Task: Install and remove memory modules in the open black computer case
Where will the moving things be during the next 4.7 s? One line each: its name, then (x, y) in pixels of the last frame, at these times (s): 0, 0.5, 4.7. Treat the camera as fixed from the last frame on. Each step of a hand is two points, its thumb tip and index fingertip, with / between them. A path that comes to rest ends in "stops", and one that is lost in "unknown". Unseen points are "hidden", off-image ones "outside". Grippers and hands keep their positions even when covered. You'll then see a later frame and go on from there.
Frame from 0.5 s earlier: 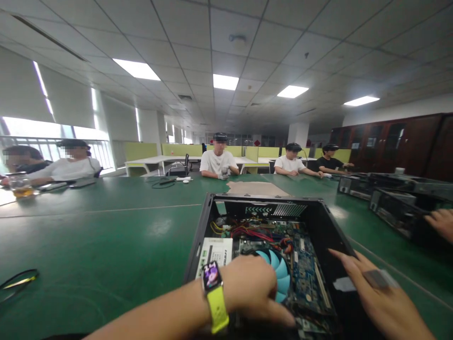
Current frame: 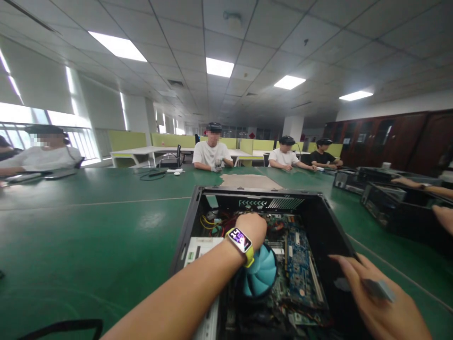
open black computer case with blue fan: (265, 264) (263, 265) (188, 170)
gray flexible strip: (372, 287) (385, 301) (226, 276)
left hand: (258, 229)/(258, 231) (279, 225)/(272, 228) (225, 261)/(230, 275)
right hand: (343, 269)/(332, 261) (352, 281)/(341, 271) (219, 287)/(226, 300)

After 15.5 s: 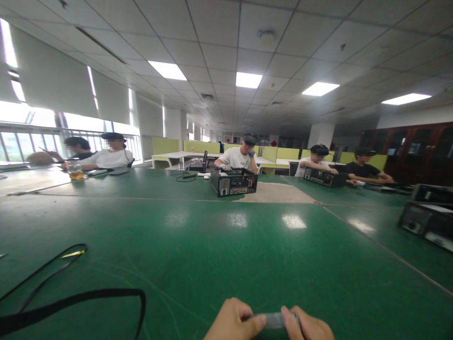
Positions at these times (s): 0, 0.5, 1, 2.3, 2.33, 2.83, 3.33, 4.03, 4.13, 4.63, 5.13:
gray flexible strip: (273, 321) (273, 316) (270, 309) (278, 317) (277, 318) (276, 313) (268, 338) (285, 328) (284, 328) (290, 339) (283, 326)
left hand: (268, 320)/(246, 336) (268, 316)/outside (260, 309)/(247, 326) (265, 325)/(262, 339) (265, 325)/(261, 339) (262, 314)/(263, 312) outside (269, 328)/(259, 331) (269, 330)/(258, 330) outside (267, 317)/(262, 317)

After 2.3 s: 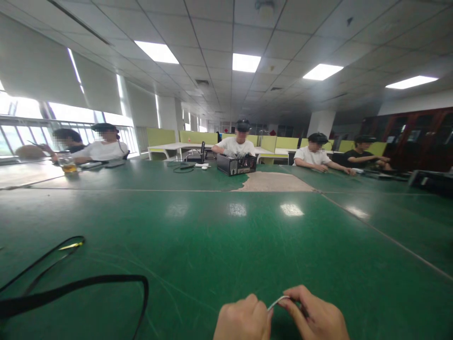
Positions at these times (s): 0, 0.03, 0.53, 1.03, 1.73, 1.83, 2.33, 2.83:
gray flexible strip: (276, 301) (276, 302) (275, 298) (267, 321) (283, 311) (282, 311) (288, 323) (281, 311)
left hand: (264, 309)/(260, 322) (264, 309)/(260, 322) (260, 300)/(262, 297) (267, 335)/(258, 333) (267, 313)/(258, 315) (268, 314)/(257, 314) (279, 325)/(260, 327) (266, 302)/(260, 302)
right hand: (283, 303)/(283, 303) (283, 303)/(282, 303) (283, 295)/(273, 302) (275, 328)/(281, 339) (283, 318)/(277, 297) (284, 320)/(275, 304) (292, 323)/(299, 329) (288, 315)/(281, 298)

